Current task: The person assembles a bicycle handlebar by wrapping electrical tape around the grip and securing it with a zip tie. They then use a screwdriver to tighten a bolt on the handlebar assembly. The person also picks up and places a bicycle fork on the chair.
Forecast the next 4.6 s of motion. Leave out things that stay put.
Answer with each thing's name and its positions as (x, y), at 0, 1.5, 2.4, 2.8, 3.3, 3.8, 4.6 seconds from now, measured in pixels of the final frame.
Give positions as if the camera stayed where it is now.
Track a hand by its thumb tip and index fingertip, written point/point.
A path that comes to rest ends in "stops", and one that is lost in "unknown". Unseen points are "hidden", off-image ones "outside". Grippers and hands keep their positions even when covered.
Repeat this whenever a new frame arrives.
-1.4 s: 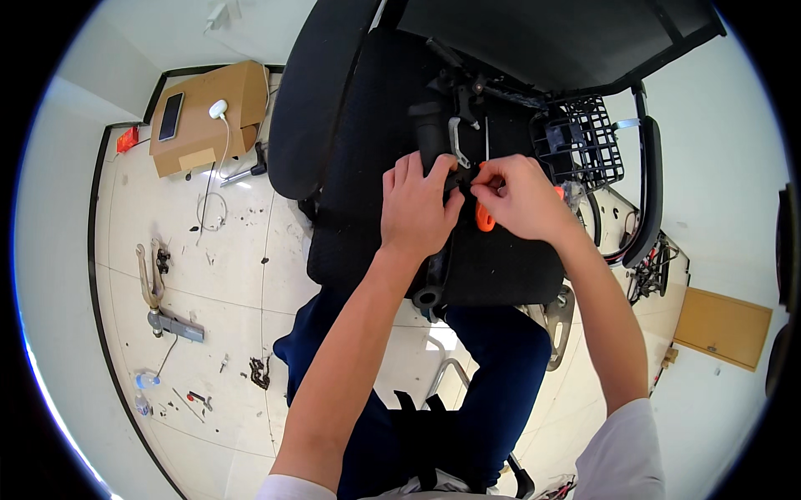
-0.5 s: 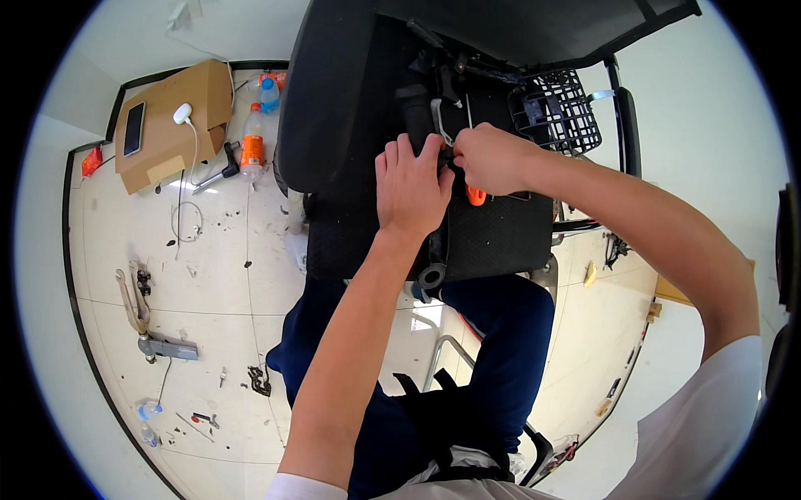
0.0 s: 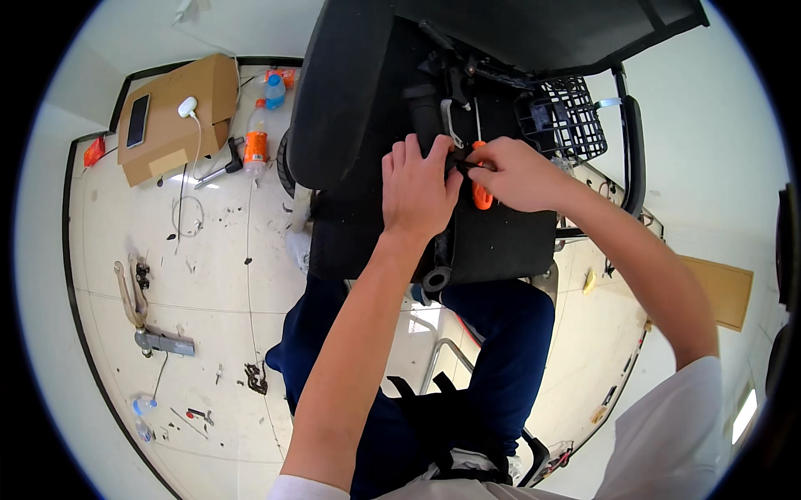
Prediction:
black handlebar half with silver brake lever and bell: (433, 185) (433, 182) (439, 168) (440, 166) (454, 168) (473, 157) (545, 122)
short black hex key: (471, 162) (479, 163) (480, 154) (481, 156) (494, 154) (507, 152) hidden
left hand: (453, 172)/(447, 149) (450, 169)/(445, 147) (455, 157)/(453, 138) (458, 154)/(456, 137) (470, 156)/(467, 139) (489, 151)/(489, 130) (547, 117)/(541, 99)
right hand: (482, 177)/(474, 173) (488, 175)/(506, 163) (491, 160)/(509, 154) (503, 156)/(508, 148) (505, 160)/(515, 157) (528, 153)/(533, 158) (599, 155)/(598, 164)

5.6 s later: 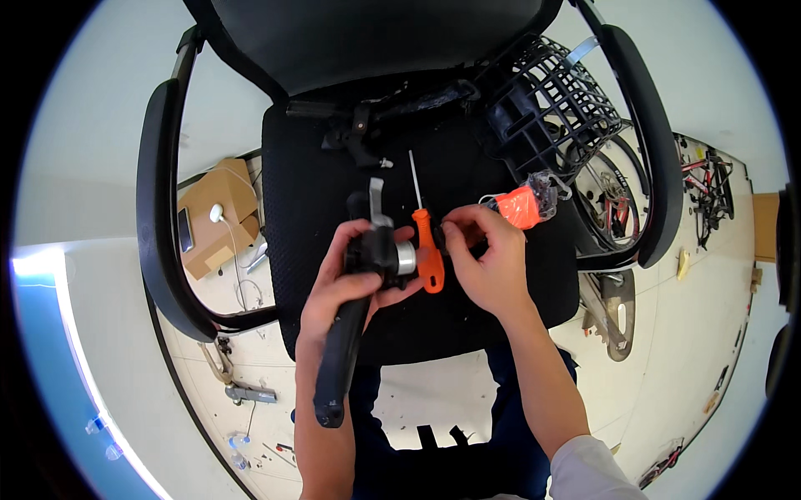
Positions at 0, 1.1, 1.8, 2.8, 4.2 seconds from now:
black handlebar half with silver brake lever and bell: (363, 278) (420, 245) (477, 323) (450, 296) (398, 306)
short black hex key: (443, 229) (479, 251) hidden hidden hidden
long black hex key: hidden (533, 246) (539, 284) (506, 288) (462, 280)
left hand: (368, 272)/(377, 221) (413, 218)/(414, 200) (499, 328)/(490, 294) (478, 308)/(468, 272) (416, 303)/(417, 275)
right hand: (451, 228)/(453, 223) (536, 262)/(535, 252) (544, 299)/(546, 296) (512, 292)/(513, 285) (485, 298)/(481, 272)

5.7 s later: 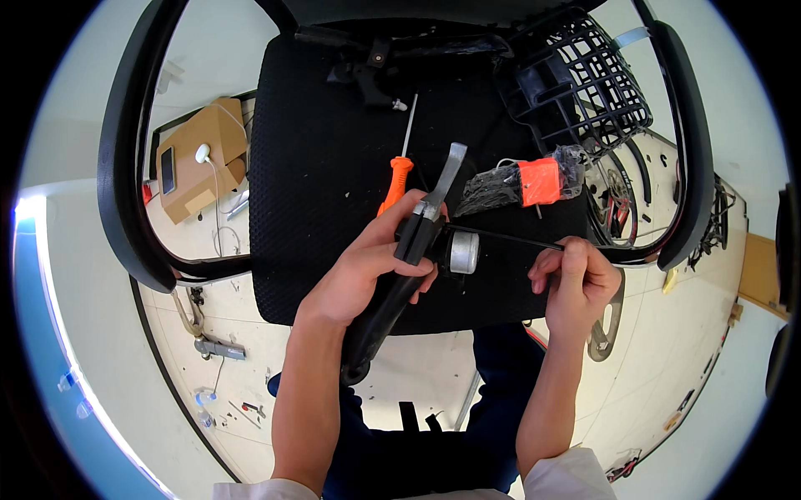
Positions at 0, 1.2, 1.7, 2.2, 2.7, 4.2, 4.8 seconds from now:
black handlebar half with silver brake lever and bell: (416, 260) (399, 266) (405, 267) (406, 265) (406, 269) (411, 258) (400, 197)
long black hex key: (511, 239) (489, 264) (500, 256) (507, 248) (503, 262) (525, 242) hidden
left hand: (426, 267)/(442, 211) (404, 276)/(418, 228) (414, 276)/(435, 213) (421, 282)/(440, 220) (410, 283)/(445, 219) (429, 273)/(458, 210) (485, 191)/(487, 144)
right hand: (574, 241)/(547, 248) (552, 253)/(501, 265) (582, 273)/(532, 267) (560, 241)/(525, 235) (573, 307)/(525, 256) (578, 240)/(570, 268) (654, 223)/(643, 246)

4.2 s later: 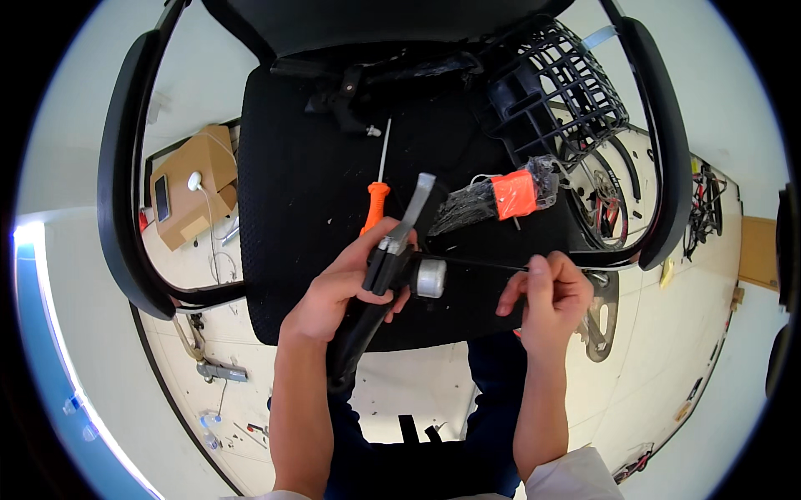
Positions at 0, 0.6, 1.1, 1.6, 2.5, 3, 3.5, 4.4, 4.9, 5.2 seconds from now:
black handlebar half with silver brake lever and bell: (386, 282) (375, 225) (473, 232) (553, 277) (511, 207) (499, 265) (499, 265) hidden hidden hidden
long black hex key: (482, 264) hidden hidden hidden (661, 273) hidden hidden hidden hidden (759, 270)
left hand: (385, 302)/(416, 240) (441, 220)/(440, 175) (588, 263)/(600, 234) (633, 327)/(654, 303) (633, 229)/(644, 188) unknown
right hand: (533, 259)/(529, 285) (622, 230)/(611, 255) (636, 320)/(634, 318) (689, 365)/(685, 364) (664, 273)/(656, 281) unknown

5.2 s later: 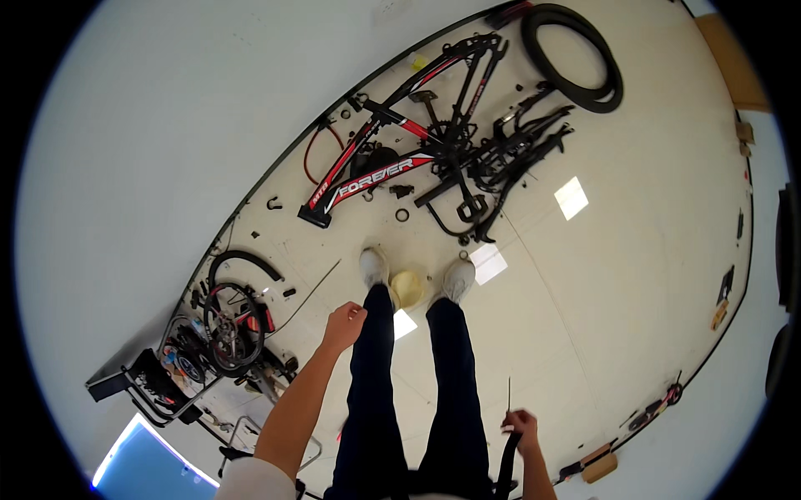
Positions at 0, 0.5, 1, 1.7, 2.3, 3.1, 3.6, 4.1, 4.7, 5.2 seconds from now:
long black hex key: (509, 397) hidden hidden outside hidden hidden hidden hidden hidden hidden
round black band brake with brass lever: (377, 162) (378, 160) (387, 202) (355, 248) hidden hidden hidden hidden hidden hidden
left hand: (364, 307)/(362, 309) (378, 177)/(367, 174) (386, 204)/(384, 208) unknown
right hand: (509, 412)/(508, 417) (474, 359)/(474, 365) (477, 346)/(474, 350) outside unknown

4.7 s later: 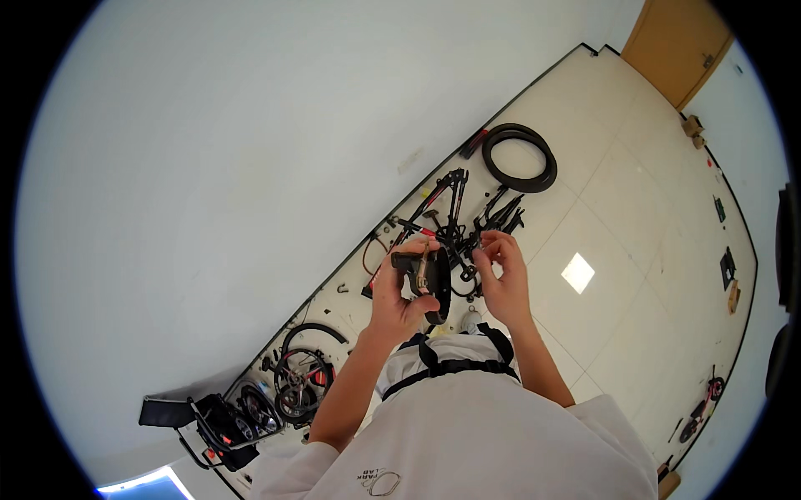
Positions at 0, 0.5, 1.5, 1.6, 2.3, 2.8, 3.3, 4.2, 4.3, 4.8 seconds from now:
long black hex key: (482, 242) hidden hidden hidden (445, 252) hidden hidden hidden hidden hidden
round black band brake with brass lever: (429, 282) (427, 288) (421, 257) (409, 274) (430, 270) (433, 260) (438, 260) stops
left hand: (437, 311)/(421, 244) (428, 309)/(421, 246) (432, 258)/(427, 257) (420, 270)/(413, 273) (436, 270)/(435, 265) (439, 261)/(439, 256) (445, 257)/(443, 255) (453, 258)/(450, 256) stops
right hand: (476, 253)/(485, 256) (433, 287)/(435, 283) (464, 245)/(470, 247) (467, 257)/(472, 259) (447, 257)/(449, 257) (482, 239)/(486, 239) (479, 253)/(486, 254) (495, 260)/(498, 261) stops

